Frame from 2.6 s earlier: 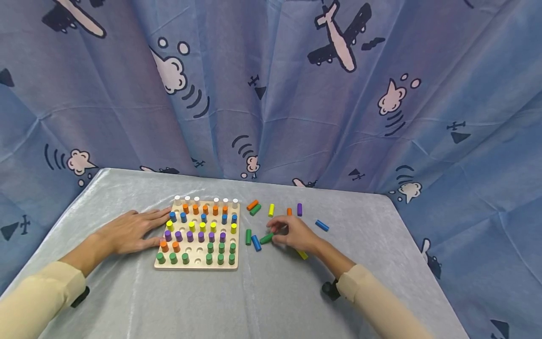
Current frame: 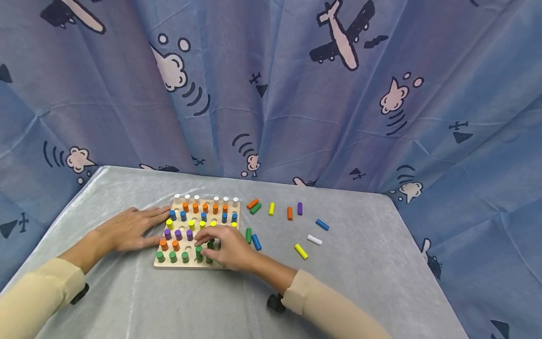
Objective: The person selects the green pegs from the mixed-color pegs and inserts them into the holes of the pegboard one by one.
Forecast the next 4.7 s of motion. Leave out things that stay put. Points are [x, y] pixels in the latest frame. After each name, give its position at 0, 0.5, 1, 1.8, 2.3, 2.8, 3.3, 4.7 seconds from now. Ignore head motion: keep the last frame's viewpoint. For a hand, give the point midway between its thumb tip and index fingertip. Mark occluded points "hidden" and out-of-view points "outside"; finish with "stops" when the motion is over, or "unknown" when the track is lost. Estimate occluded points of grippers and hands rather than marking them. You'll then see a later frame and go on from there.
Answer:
green peg: [248, 235] [248, 235] [248, 235] [248, 235] [248, 235] [248, 235] [247, 237] [233, 224]
right hand: [206, 247] [204, 249] [204, 249] [255, 213] [259, 220] [256, 225] [253, 230] [239, 220]

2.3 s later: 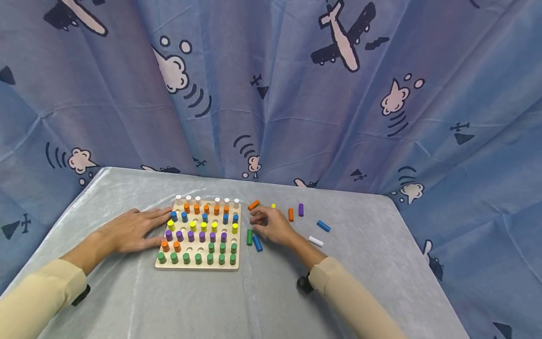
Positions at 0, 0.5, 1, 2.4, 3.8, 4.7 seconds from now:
green peg: [249, 237] [249, 237] [248, 238] [234, 225] [201, 245] [200, 246]
right hand: [260, 221] [257, 226] [254, 231] [240, 221] [207, 240] [206, 240]

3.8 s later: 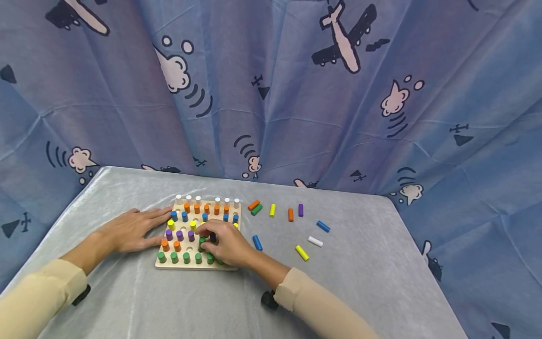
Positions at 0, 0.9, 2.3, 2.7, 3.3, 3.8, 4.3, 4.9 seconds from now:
green peg: [257, 209] [257, 209] [255, 211] [254, 212] [255, 212] [256, 211] [257, 208] [244, 209]
right hand: [207, 239] [206, 239] [262, 211] [261, 212] [261, 211] [261, 211] [261, 209] [250, 208]

